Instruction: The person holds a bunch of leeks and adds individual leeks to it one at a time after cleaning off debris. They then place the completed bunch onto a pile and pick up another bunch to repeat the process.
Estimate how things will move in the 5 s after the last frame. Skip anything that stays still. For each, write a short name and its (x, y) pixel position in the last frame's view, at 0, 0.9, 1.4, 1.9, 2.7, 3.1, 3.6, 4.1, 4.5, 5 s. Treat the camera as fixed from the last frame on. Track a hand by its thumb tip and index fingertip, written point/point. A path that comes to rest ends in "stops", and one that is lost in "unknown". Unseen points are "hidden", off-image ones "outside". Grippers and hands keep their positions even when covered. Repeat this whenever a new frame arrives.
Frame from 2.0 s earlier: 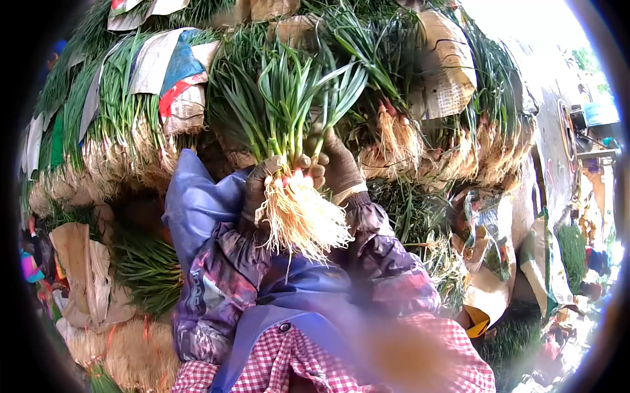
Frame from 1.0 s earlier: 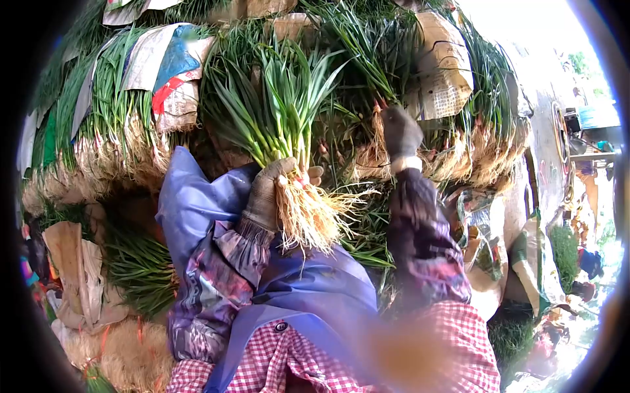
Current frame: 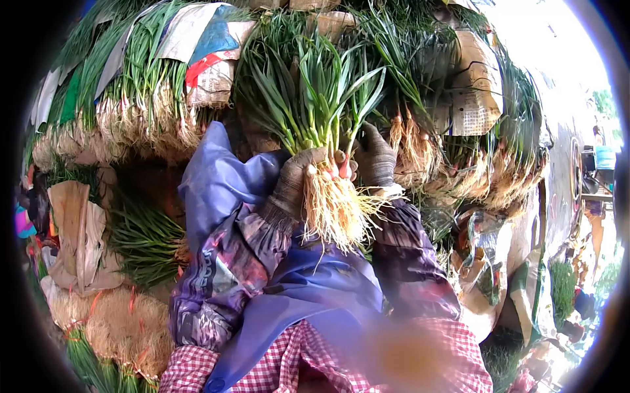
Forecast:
right hand: (355, 141)/(366, 125) (353, 124)/(342, 128) (385, 123)/(393, 126) (351, 199)/(354, 176) (356, 178)/(353, 172) (371, 142)/(373, 145) (457, 114)/(453, 117) (353, 193)/(355, 179) (345, 139)/(346, 142) (367, 157)/(370, 158)

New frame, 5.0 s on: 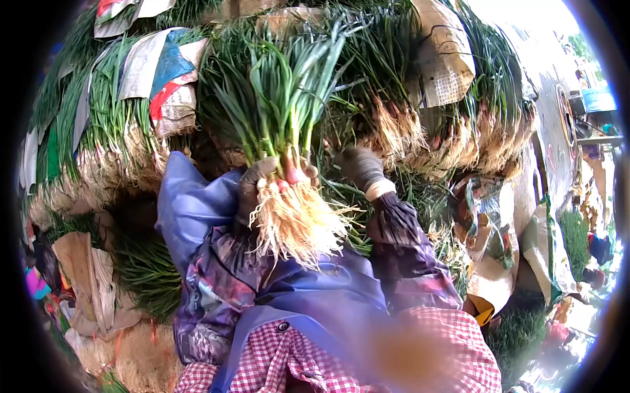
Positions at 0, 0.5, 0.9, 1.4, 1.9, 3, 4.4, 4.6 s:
large bunch of leeks: (277, 155) (278, 152) (277, 151) (266, 158) (272, 160) (164, 298) (176, 283) (172, 284)
left hand: (271, 157)/(307, 158) (256, 158)/(296, 157) (259, 161)/(294, 157) (256, 163)/(292, 164) (254, 169)/(285, 163) (165, 382)/(173, 356) (188, 283)/(189, 280) (183, 284)/(183, 281)
right hand: (338, 149)/(342, 149) (340, 149)/(338, 146) (322, 126)/(319, 130) (382, 158)/(378, 162) (301, 129)/(297, 129) (181, 302)/(166, 192) (180, 277)/(174, 270) (175, 282)/(164, 268)

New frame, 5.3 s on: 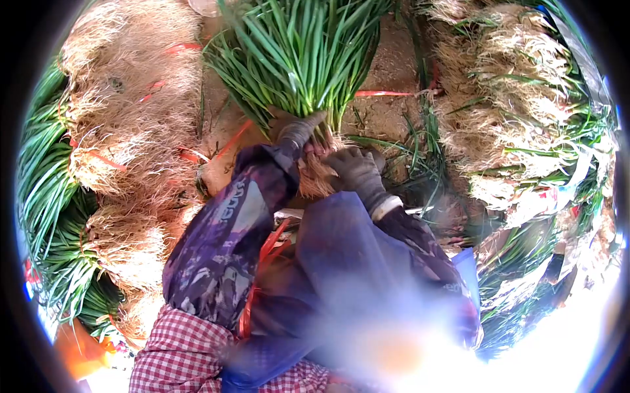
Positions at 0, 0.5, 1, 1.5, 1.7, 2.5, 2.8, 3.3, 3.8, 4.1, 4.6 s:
large bunch of leeks: (307, 103) (319, 98) (312, 102) (406, 292) stops
small bunch of leeks: hidden hidden hidden hidden hidden (467, 363) (453, 357) (441, 360) (440, 341) (463, 361) (449, 348)
left hand: (313, 114)/(265, 111) (328, 113)/(269, 107) (295, 108)/(271, 102) (341, 186)/(340, 177) (515, 385)/(534, 355) (450, 361)/(448, 357) (445, 360)/(440, 360) (433, 364)/(429, 361) (427, 346)/(424, 343) (455, 367)/(451, 365) (441, 355)/(439, 353)
right hand: (322, 181)/(321, 148) (313, 179)/(312, 163) (444, 196)/(441, 185) (459, 339)/(461, 329) (423, 339)/(426, 333) (454, 367)/(451, 369) (448, 373)/(448, 365) (437, 361)/(438, 358) (441, 384)/(441, 380) (437, 355)/(437, 356) (443, 371)/(445, 365)

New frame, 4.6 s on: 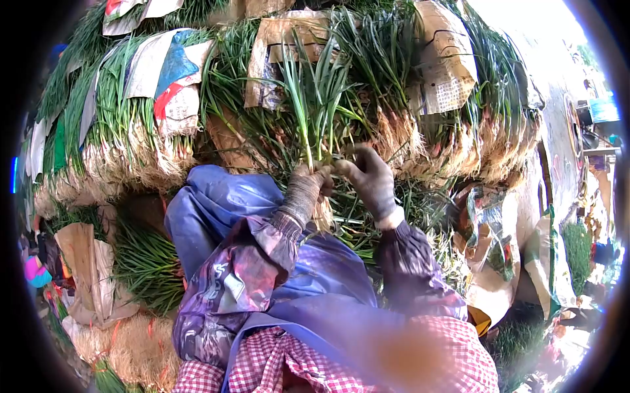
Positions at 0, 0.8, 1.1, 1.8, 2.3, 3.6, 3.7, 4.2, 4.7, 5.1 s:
small bunch of leeks: (315, 159) (306, 161) (301, 164) (301, 169) (291, 162) (283, 156) (293, 159) (294, 165) (293, 165) (284, 157)
single leek with bent leaves: hidden hidden hidden hidden hidden (364, 138) (355, 148) (332, 155) (356, 149) hidden
left hand: (328, 169)/(329, 170) (316, 164)/(316, 167) (317, 177)/(313, 175) (304, 175)/(309, 187) (289, 165)/(301, 177) (303, 161)/(304, 158) (315, 172)/(313, 167) (319, 180)/(313, 174) (315, 179)/(311, 174) (309, 165)/(313, 157)
right hand: (334, 169)/(340, 159) (314, 150)/(313, 150) (322, 134)/(321, 138) (359, 199)/(361, 194) (318, 182)/(319, 188) (359, 145)/(361, 148) (352, 158)/(347, 160) (339, 145)/(333, 153) (361, 151)/(351, 154) (376, 156)/(382, 149)

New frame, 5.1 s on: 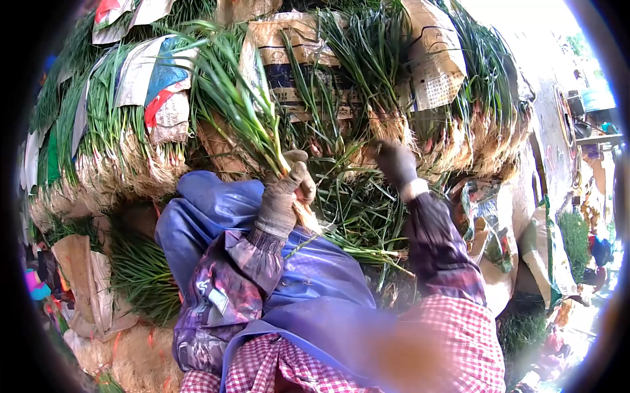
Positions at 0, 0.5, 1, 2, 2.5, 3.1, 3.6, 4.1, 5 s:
small bunch of leeks: (276, 159) (276, 161) (284, 169) (284, 171) (289, 174) (291, 171) (287, 171) (281, 170) (247, 167)
single leek: hidden (334, 143) (308, 157) hidden hidden hidden hidden hidden hidden
left hand: (300, 166)/(304, 158) (307, 169)/(302, 167) (309, 175)/(310, 169) (299, 172)/(305, 173) (314, 185)/(306, 183) (307, 178)/(309, 179) (302, 173)/(301, 180) (295, 171)/(298, 178) (267, 160)/(263, 153)
right hand: (368, 154)/(373, 147) (332, 162)/(338, 160) (309, 164)/(309, 139) (316, 206)/(319, 195) (338, 153)/(339, 150) (386, 133)/(383, 137) (303, 179)/(301, 180) (311, 169)/(308, 175) (382, 147)/(384, 154)

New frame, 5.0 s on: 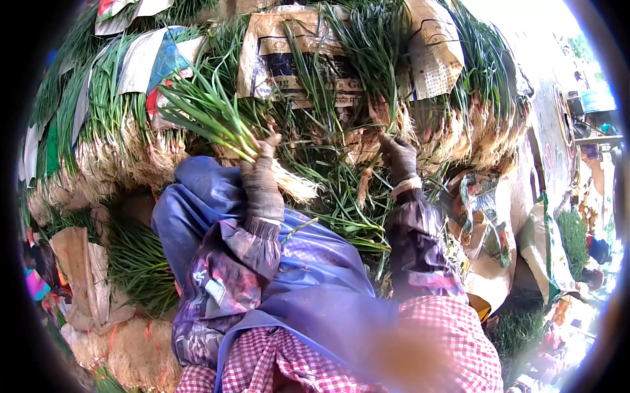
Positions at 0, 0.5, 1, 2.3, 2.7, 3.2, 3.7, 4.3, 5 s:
small bunch of leeks: (248, 149) (288, 153) (295, 156) (292, 147) (286, 149) (284, 150) (292, 150) stops
single leek: (386, 140) (308, 141) (318, 141) hidden hidden hidden hidden hidden hidden
left hand: (268, 142)/(264, 136) (303, 162)/(305, 156) (308, 166)/(309, 162) (314, 159)/(312, 156) (303, 157)/(306, 159) (304, 159)/(303, 158) (309, 160)/(319, 154) (309, 165)/(308, 164) (308, 164)/(310, 160)
right hand: (382, 134)/(384, 141) (338, 129)/(338, 124) (319, 134)/(321, 131) (327, 129)/(325, 130) (327, 131)/(334, 113) (328, 163)/(319, 159) (346, 117)/(360, 112) (325, 127)/(330, 131) (309, 148)/(312, 151)

